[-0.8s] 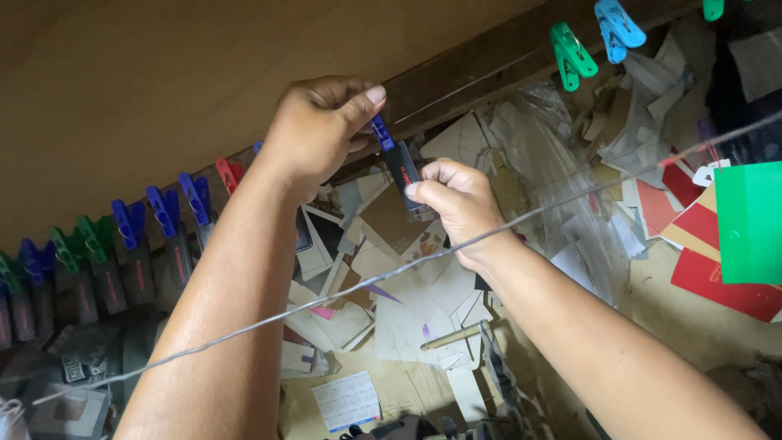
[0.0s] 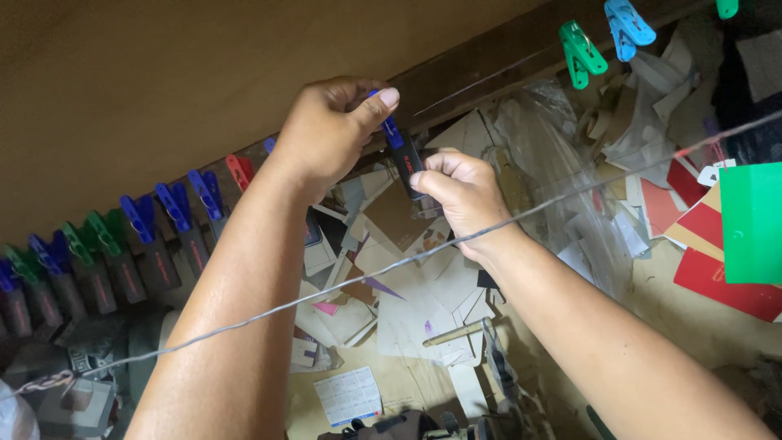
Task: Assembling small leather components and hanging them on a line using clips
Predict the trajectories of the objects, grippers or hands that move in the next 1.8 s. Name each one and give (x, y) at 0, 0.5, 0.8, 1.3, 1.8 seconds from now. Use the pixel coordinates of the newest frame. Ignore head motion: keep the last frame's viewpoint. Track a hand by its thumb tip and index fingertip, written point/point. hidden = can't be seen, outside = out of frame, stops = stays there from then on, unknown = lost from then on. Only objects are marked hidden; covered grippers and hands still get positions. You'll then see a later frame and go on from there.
black leather tab with red lettering: (411, 169) (387, 170) (365, 178) stops
dark blue clothespin: (387, 123) (356, 122) (321, 137) (298, 147) (272, 145)
left hand: (395, 94)/(398, 96) (345, 60)/(342, 72) (291, 84)/(281, 72) (238, 144)/(231, 124) (154, 253)/(149, 219)
right hand: (416, 179)/(426, 186) (391, 184)/(392, 183) (369, 192)/(373, 189) (363, 194)/(366, 197) (405, 196)/(400, 188)

